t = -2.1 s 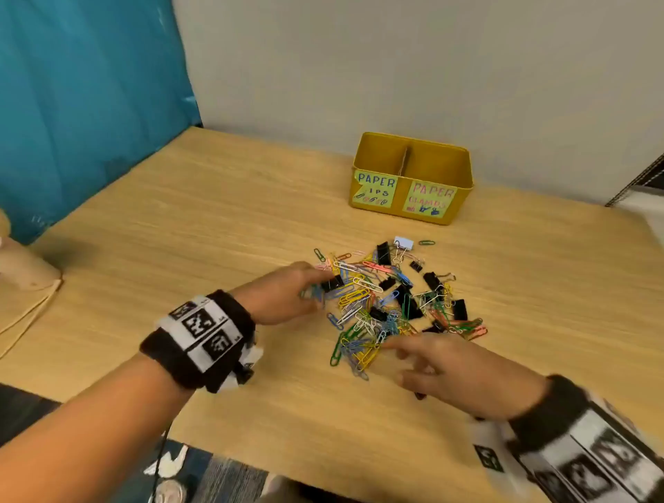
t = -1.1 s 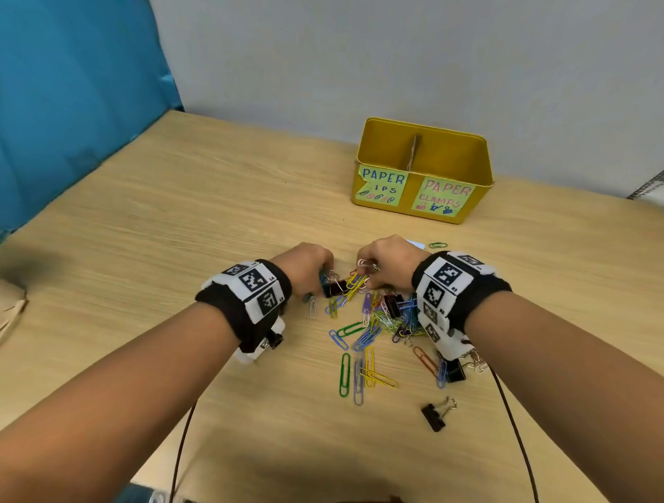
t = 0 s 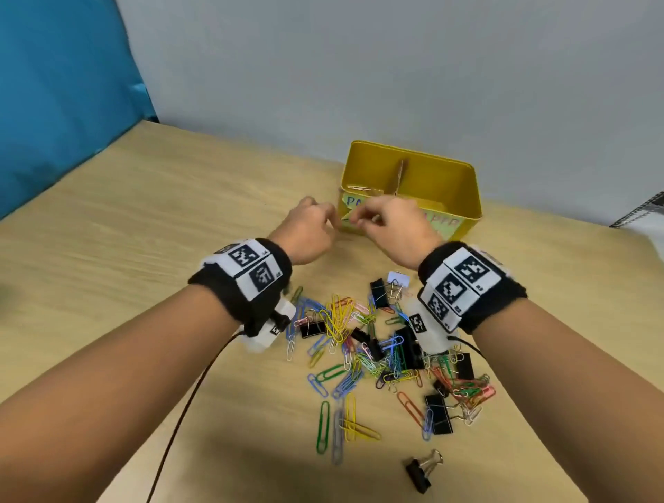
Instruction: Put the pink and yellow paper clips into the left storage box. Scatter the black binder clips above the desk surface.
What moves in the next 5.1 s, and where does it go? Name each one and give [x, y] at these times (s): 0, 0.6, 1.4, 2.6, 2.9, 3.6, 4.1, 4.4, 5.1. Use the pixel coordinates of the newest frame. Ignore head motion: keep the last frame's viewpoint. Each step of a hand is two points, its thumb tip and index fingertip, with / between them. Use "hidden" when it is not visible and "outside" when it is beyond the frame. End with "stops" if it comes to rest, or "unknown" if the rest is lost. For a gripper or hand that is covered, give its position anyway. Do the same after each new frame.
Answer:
pile of colored paper clips: [363, 353] [363, 353] [363, 353] [363, 353] [363, 353] [369, 366] stops
bunch of yellow and blue paper clips: [337, 316] [330, 324] [374, 163] [366, 193] [366, 193] hidden hidden hidden hidden
light blue binder clip: [398, 280] [398, 280] hidden [399, 281] [388, 268] [389, 250] stops
medium black binder clip: [379, 294] [379, 294] [379, 294] [369, 279] [366, 273] stops
left hand: [336, 234]/[340, 225] [309, 341]/[321, 308] [346, 191]/[346, 182] [352, 275]/[369, 274] [347, 319]/[366, 315] [363, 317]/[394, 312] [338, 333]/[374, 314] [367, 317]/[412, 290] [364, 322]/[389, 312]
right hand: [361, 218]/[348, 215] [331, 357]/[329, 303] [374, 166]/[382, 150] [419, 284]/[404, 271] [425, 286]/[393, 277] [424, 308]/[403, 307] [436, 296]/[410, 303] [440, 306]/[415, 307] [454, 275]/[435, 258]

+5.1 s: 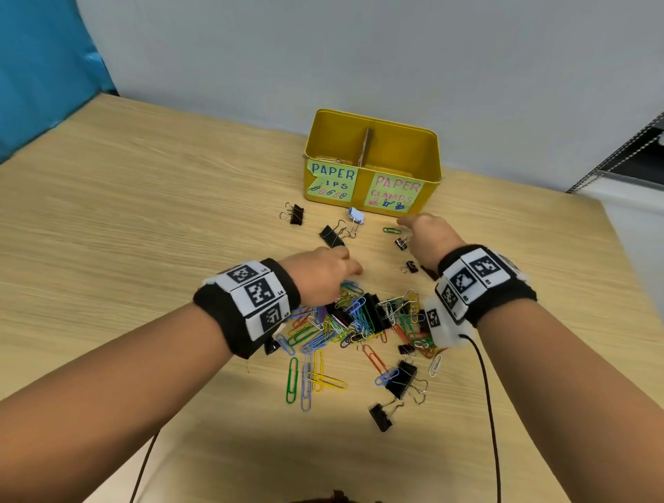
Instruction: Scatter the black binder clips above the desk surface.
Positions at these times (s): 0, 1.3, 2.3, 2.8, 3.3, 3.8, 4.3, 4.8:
pile of colored paper clips: [334, 324] [322, 331] [307, 327] [317, 333] [330, 341] [353, 346] [343, 349] [342, 349]
large black binder clip: [375, 312] [375, 312] [375, 312] [375, 312] [375, 312] [375, 312] [356, 272] [375, 242]
left hand: [331, 282]/[356, 274] [315, 275]/[312, 268] [284, 277]/[299, 265] [281, 300]/[295, 290] [312, 337]/[326, 293] [367, 302]/[389, 278] [327, 320]/[365, 313] [326, 338]/[357, 328]
right hand: [417, 237]/[400, 223] [366, 284]/[342, 282] [355, 301]/[323, 289] [384, 328]/[348, 318] [368, 324]/[346, 302] [423, 296]/[407, 262] [380, 274]/[380, 281] [393, 272]/[385, 267]

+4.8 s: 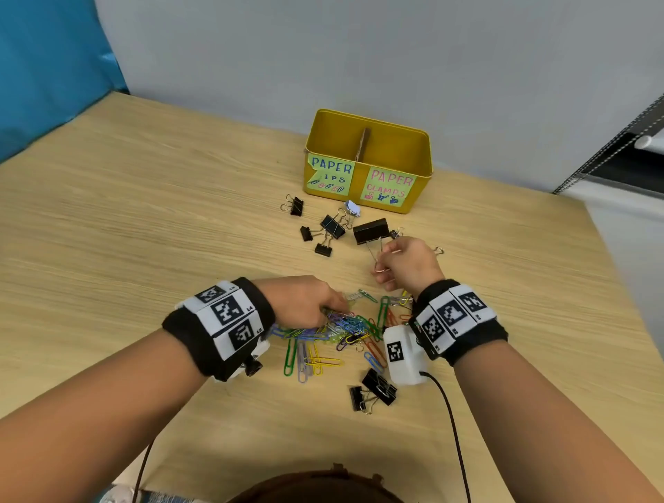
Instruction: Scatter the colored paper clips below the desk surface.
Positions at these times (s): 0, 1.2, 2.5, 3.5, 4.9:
pile of colored paper clips: [337, 330] [322, 346] [359, 315] [386, 322] [383, 330]
medium black binder clip: hidden hidden hidden [409, 304] [400, 287]
left hand: [323, 317]/[352, 310] [343, 313]/[351, 314] [358, 356]/[364, 334] [374, 319]/[392, 310] [364, 334]/[395, 308]
right hand: [386, 258]/[379, 254] [358, 329]/[363, 321] [408, 341]/[402, 341] [430, 334]/[416, 332] [412, 310]/[397, 313]

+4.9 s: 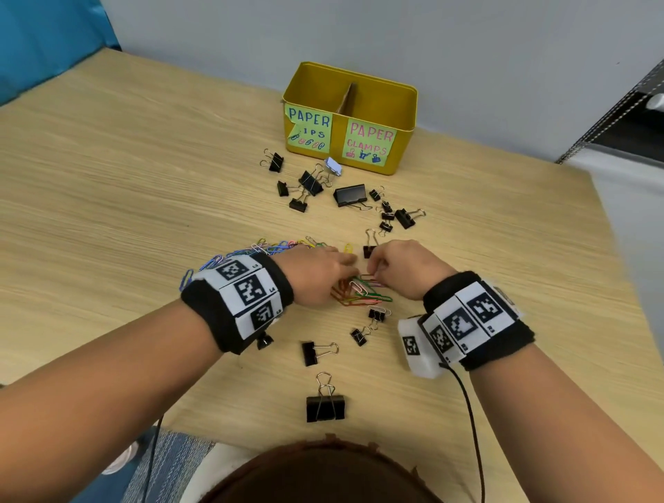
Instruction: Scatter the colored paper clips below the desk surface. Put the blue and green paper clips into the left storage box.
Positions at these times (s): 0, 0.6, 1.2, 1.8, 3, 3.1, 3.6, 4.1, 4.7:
pile of colored paper clips: [351, 285] [296, 270] [294, 269] [294, 272] [296, 276] [296, 276] [295, 280] [295, 288] [302, 288]
bunch of blue and green paper clips: hidden hidden hidden [293, 252] [313, 98] [307, 101] hidden hidden hidden
left hand: [328, 286]/[365, 263] [246, 277]/[274, 247] [262, 296]/[264, 240] [259, 265]/[265, 252] [316, 79]/[314, 66] [305, 79]/[304, 65] [272, 256]/[297, 254] [236, 277]/[260, 271] [263, 283]/[278, 271]
right hand: [381, 265]/[367, 269] [357, 290]/[347, 270] [331, 279]/[332, 243] [324, 248]/[313, 242] [338, 82]/[323, 77] [348, 76]/[330, 72] [329, 254]/[301, 246] [335, 299]/[325, 267] [322, 279]/[311, 266]

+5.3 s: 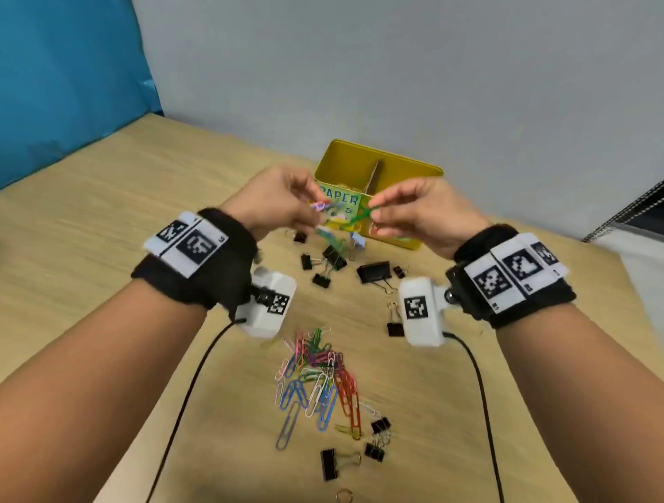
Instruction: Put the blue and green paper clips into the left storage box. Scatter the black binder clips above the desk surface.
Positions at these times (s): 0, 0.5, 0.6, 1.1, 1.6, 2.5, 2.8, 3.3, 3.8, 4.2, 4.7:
bunch of pink and green paper clips: [340, 216] [343, 182] [343, 182] hidden hidden hidden hidden hidden hidden hidden hidden
small black binder clip: [300, 236] [300, 236] [300, 236] [300, 236] [300, 236] [300, 236] [299, 233] [327, 317] [341, 337] [345, 340] [318, 288]
medium black binder clip: [334, 257] [334, 257] [334, 257] [334, 257] [334, 257] [345, 246] stops
small black binder clip: [306, 261] [306, 261] [306, 261] [306, 261] [300, 269] [273, 273] stops
small black binder clip: [322, 280] [322, 280] [322, 280] [322, 280] [321, 279] hidden hidden [338, 280] stops
left hand: [317, 226]/[320, 207] [341, 166]/[340, 161] [322, 209]/[324, 206] [283, 319]/[306, 305] [303, 278]/[296, 263] [283, 260]/[287, 255] [293, 346]/[303, 329] [281, 394]/[297, 344] [325, 321]/[335, 324] [338, 330]/[346, 326] [309, 280]/[313, 278]
right hand: [374, 217]/[370, 206] [370, 169]/[360, 158] [370, 196]/[361, 192] [343, 342]/[314, 340] [346, 301]/[309, 286] [326, 280]/[315, 274] [333, 269]/[300, 248] [347, 330]/[321, 346] [348, 335]/[343, 337] [350, 348]/[348, 338] [348, 354]/[337, 337]

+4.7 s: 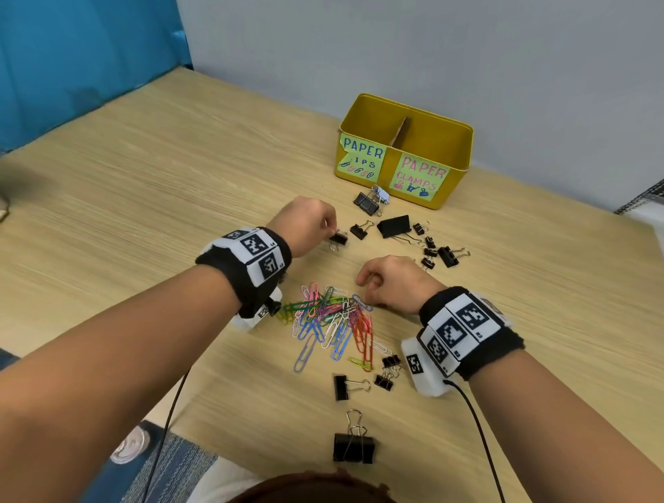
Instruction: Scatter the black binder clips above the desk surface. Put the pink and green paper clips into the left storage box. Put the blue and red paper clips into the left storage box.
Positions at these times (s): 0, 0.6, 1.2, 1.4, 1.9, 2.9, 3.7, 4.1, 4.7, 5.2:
pile of colored paper clips: [330, 319] [335, 322] [334, 322] [333, 326] [333, 326] [332, 334] [332, 321] [338, 323] [335, 329] [335, 329]
bunch of blue and red paper clips: hidden hidden [339, 296] [350, 258] [390, 65] hidden hidden hidden hidden hidden
small bunch of mixed paper clips: hidden hidden hidden hidden hidden hidden hidden [341, 301] [369, 129] [374, 139]
small black binder clip: [338, 239] [329, 225] stops
left hand: [331, 227]/[334, 227] [317, 346]/[326, 294] [313, 307]/[325, 296] [320, 273]/[330, 259] [375, 102]/[375, 83] [279, 318]/[316, 299] [319, 335]/[327, 304] [320, 309]/[326, 303] [358, 157]/[360, 146] [383, 124]/[378, 107]
right hand: [364, 298]/[354, 283] [345, 348]/[340, 295] [360, 305]/[355, 299] [366, 264]/[365, 257] [401, 60]/[410, 47] [352, 320]/[325, 307] [334, 330]/[332, 299] [349, 310]/[342, 305] [381, 121]/[388, 108] [400, 113]/[389, 107]

